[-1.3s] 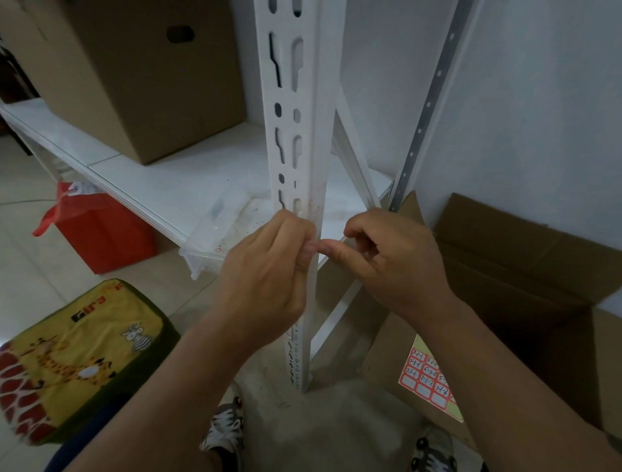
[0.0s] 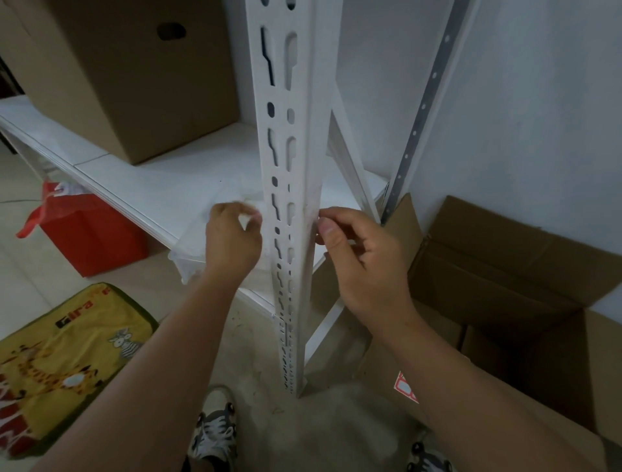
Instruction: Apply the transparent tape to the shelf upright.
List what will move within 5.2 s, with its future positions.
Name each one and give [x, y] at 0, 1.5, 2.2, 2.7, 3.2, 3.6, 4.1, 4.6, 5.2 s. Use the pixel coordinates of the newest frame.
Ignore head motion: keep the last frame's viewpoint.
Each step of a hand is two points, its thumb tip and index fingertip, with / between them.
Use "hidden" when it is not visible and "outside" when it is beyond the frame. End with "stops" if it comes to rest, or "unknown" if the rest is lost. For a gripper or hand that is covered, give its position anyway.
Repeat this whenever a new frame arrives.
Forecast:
left hand: [255, 218]/[261, 223] [270, 207]/[305, 208] [270, 207]/[301, 206] [271, 212]/[297, 215] [270, 209]/[298, 214] [275, 215]/[300, 206] [267, 210]/[302, 210] [274, 213]/[304, 206] [277, 219]/[266, 201]
right hand: [323, 221]/[314, 208] [319, 216]/[312, 216] [322, 213]/[314, 213] [323, 213]/[313, 215] [325, 215]/[312, 215] [325, 211]/[313, 214] [341, 214]/[334, 233] [334, 217]/[320, 233] [327, 219]/[325, 221]

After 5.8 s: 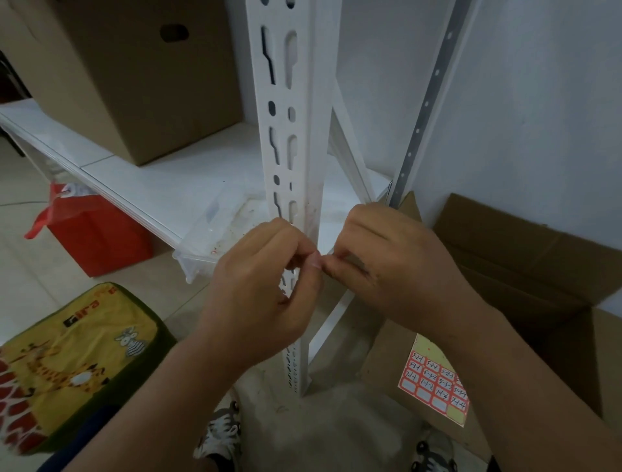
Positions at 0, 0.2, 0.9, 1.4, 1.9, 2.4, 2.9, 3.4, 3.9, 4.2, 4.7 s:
left hand: [319, 252]/[313, 264] [307, 247]/[309, 264] [255, 213]/[240, 211] [262, 188]/[309, 212] [268, 186]/[313, 230] [261, 186]/[321, 212] [263, 185]/[316, 214] [264, 183]/[319, 217] [330, 231]/[322, 206] [323, 221]/[328, 223] [227, 181]/[238, 208]
right hand: [319, 251]/[340, 250] [314, 254]/[352, 247] [321, 211]/[316, 235] [323, 211]/[318, 235] [322, 211]/[316, 234] [321, 212]/[315, 238] [320, 214]/[310, 235] [326, 214]/[318, 228] [327, 233]/[330, 241] [332, 230]/[334, 241] [315, 211]/[309, 234]

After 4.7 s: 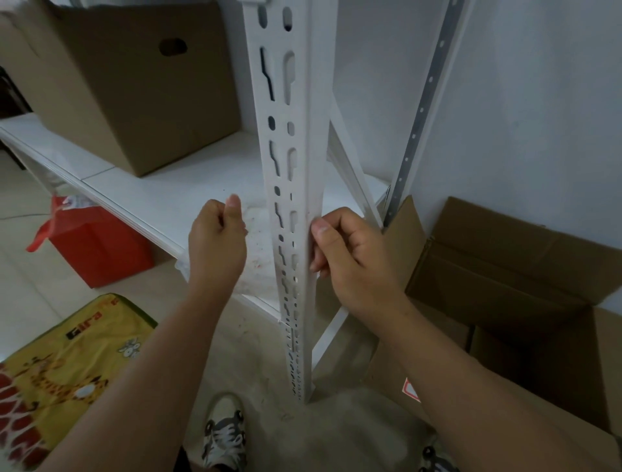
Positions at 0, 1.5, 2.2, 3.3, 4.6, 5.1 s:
left hand: [228, 192]/[240, 218] [262, 213]/[273, 217] [266, 216]/[282, 226] [267, 224]/[285, 236] stops
right hand: [315, 220]/[310, 243] [316, 231]/[309, 246] [314, 223]/[309, 243] [326, 217]/[317, 249] [319, 204]/[323, 247] [315, 215]/[319, 247]

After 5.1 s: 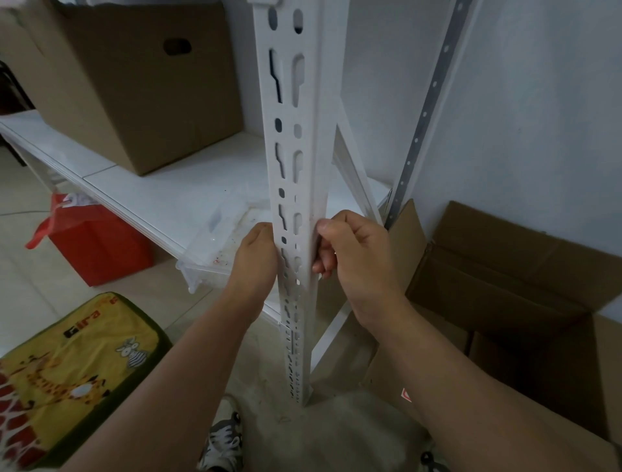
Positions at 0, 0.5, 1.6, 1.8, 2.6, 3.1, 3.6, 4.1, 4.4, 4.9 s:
left hand: [271, 230]/[287, 239] [270, 229]/[287, 239] [269, 230]/[284, 239] [272, 230]/[285, 242] [273, 231]/[286, 243] [273, 230]/[290, 243] [260, 227]/[274, 226] [362, 268]/[348, 245] [376, 279]/[369, 269] [371, 276]/[371, 284]
right hand: [319, 218]/[321, 250] [321, 218]/[321, 251] [324, 220]/[321, 250] [321, 219]/[318, 249] [323, 220]/[318, 248] [322, 222]/[316, 247] [327, 229]/[318, 250] [353, 261]/[343, 282] [369, 266]/[374, 274] [370, 271]/[366, 282]

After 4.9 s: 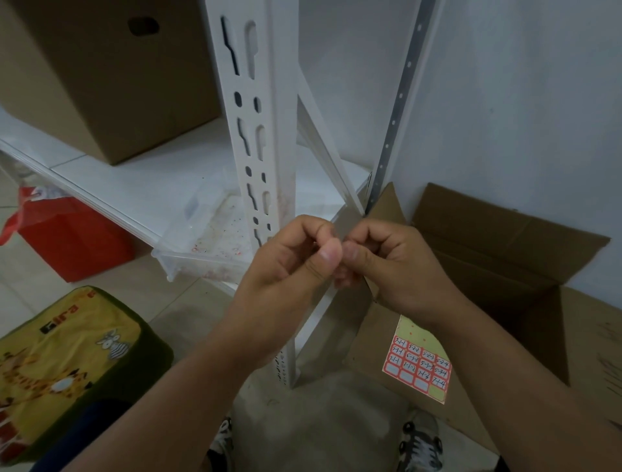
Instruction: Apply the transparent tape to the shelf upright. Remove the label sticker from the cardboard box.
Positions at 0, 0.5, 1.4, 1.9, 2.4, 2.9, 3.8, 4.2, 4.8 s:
yellow sheet of red-bordered labels: [419, 359] [419, 359] [419, 359] [419, 359] [431, 348] [475, 303] [536, 262] [516, 308] [506, 327]
small red-bordered label sticker marked 5-2-1: [400, 342] [400, 342] [400, 342] [400, 342] hidden hidden [485, 239] [483, 262] [482, 270]
left hand: [338, 250]/[338, 258] [293, 233]/[304, 259] [425, 258]/[417, 289] [415, 307]/[403, 299] [424, 327]/[415, 298] [446, 275]/[456, 263] [480, 254]/[484, 249] [483, 263]/[496, 273] [488, 272]/[503, 279]
right hand: [339, 246]/[337, 258] [312, 248]/[315, 263] [449, 295]/[433, 285] [487, 292]/[466, 284] [506, 286]/[483, 281] [505, 308]/[512, 290] [549, 258]/[578, 236] [496, 269]/[488, 258] [492, 273]/[479, 274]

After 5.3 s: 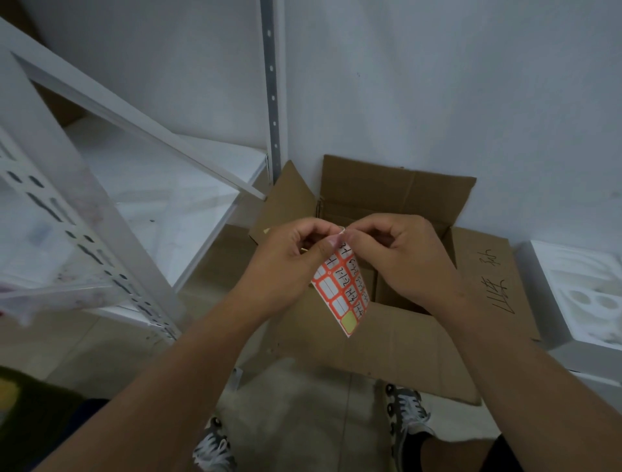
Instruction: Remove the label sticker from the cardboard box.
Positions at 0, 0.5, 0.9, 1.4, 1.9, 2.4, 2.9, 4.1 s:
yellow sheet of red-bordered labels: [340, 282] [351, 260] [347, 253] [348, 258] [369, 271] [361, 325] stops
small red-bordered label sticker marked 5-2-1: [342, 232] [352, 228] [353, 224] [361, 220] [385, 217] [391, 230] [371, 226] [306, 226]
left hand: [339, 235]/[349, 236] [331, 236]/[336, 237] [333, 234]/[334, 212] [328, 234]/[334, 217] [345, 256]/[340, 230] [340, 333]/[343, 319] [346, 251]/[363, 264] [294, 217]/[301, 230]
right hand: [345, 232]/[336, 235] [359, 217]/[352, 234] [360, 216]/[349, 232] [371, 210]/[361, 220] [398, 213]/[386, 217] [405, 221]/[394, 225] [377, 223]/[384, 231] [324, 210]/[314, 217]

